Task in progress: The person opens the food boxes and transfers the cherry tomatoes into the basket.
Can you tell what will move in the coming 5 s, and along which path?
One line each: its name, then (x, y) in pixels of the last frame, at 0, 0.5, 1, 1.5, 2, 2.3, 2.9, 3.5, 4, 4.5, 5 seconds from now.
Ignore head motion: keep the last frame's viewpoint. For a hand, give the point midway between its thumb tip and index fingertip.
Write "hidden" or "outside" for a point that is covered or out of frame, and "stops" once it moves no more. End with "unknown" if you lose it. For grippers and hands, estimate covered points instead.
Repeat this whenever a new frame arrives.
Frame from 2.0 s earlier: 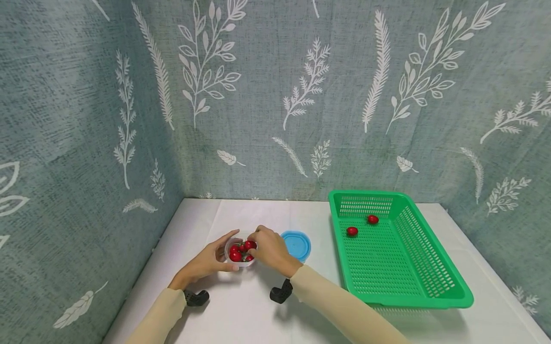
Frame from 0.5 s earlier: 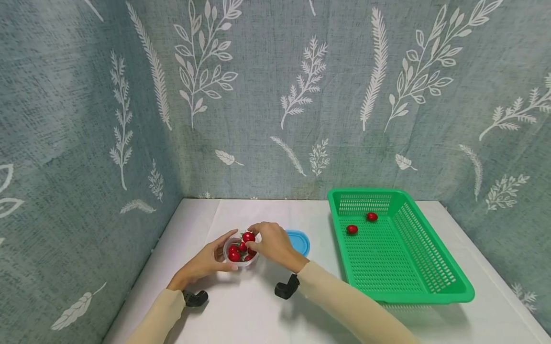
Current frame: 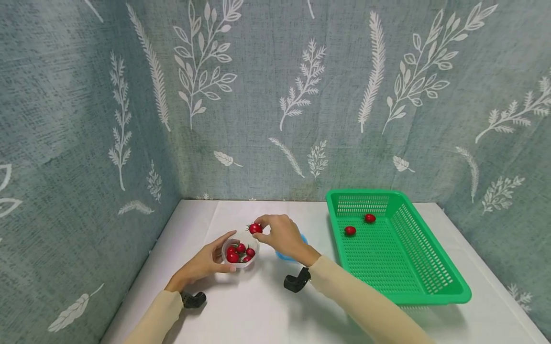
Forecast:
red cherry tomato: (255, 228) (275, 222) (299, 216) (320, 212) (340, 213) (349, 217) (364, 224) (365, 232) (371, 229) (378, 226) (378, 226)
right hand: (247, 229) (267, 224) (289, 218) (310, 213) (331, 213) (341, 217) (355, 225) (359, 226) (342, 218) (320, 216) (291, 223)

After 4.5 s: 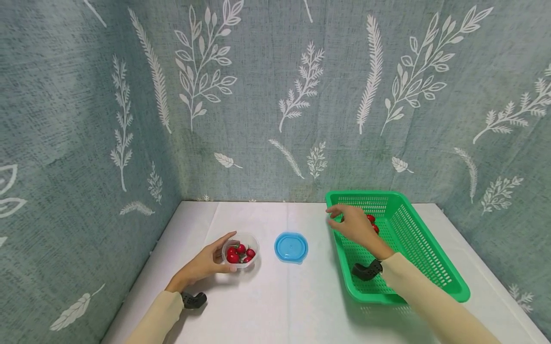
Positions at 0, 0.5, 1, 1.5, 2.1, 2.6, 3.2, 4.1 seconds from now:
right hand: (319, 217) (290, 224) (262, 231) (247, 240) (241, 249) (237, 256) (236, 261) (234, 261)

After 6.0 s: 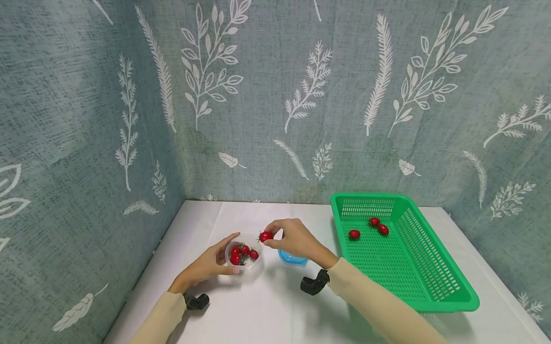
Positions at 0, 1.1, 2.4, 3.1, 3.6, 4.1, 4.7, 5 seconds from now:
red cherry tomato: (266, 237) (317, 226) (369, 229) (377, 237) (377, 257) stops
right hand: (258, 239) (307, 228) (359, 231) (369, 238) (361, 232) (332, 223) (300, 221) (281, 224)

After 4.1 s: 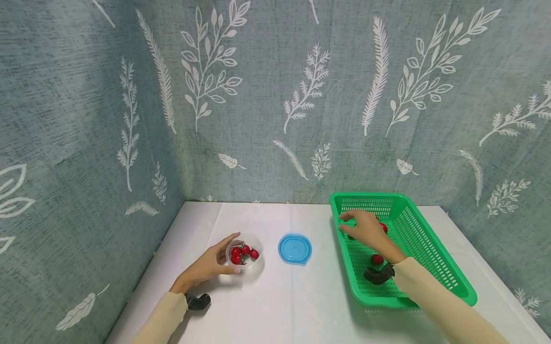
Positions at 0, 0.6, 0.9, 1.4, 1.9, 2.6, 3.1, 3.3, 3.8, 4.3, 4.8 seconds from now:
red cherry tomato: (236, 259) (236, 259) (236, 259) (236, 259) (236, 259) (236, 259) (236, 257) (236, 258) (237, 257) (239, 254) (251, 246)
right hand: (331, 222) (299, 221) (281, 223) (262, 230) (247, 243) (238, 251) (230, 259) (230, 259) (231, 262) (234, 254) (242, 245)

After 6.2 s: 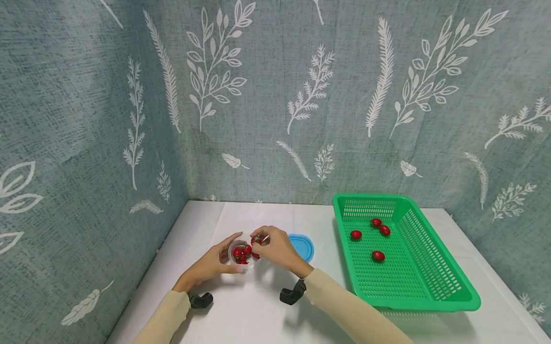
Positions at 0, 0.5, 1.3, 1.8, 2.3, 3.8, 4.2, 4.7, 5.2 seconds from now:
red cherry tomato: (257, 241) (257, 238) (295, 225) (325, 221) (355, 223) (377, 246) stops
right hand: (245, 241) (247, 238) (284, 226) (313, 222) (343, 222) (366, 228) (347, 220) (322, 218) (296, 222)

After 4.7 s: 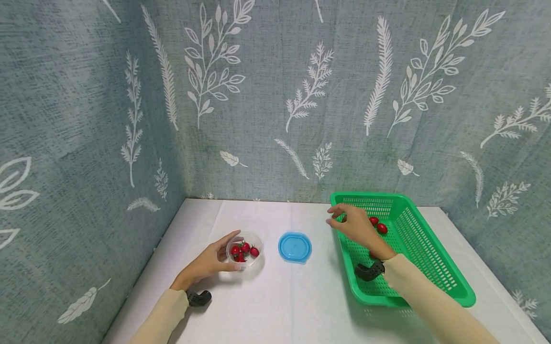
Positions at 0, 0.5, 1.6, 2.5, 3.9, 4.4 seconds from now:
right hand: (320, 216) (295, 220) (245, 244) (237, 250) (236, 260) (234, 260)

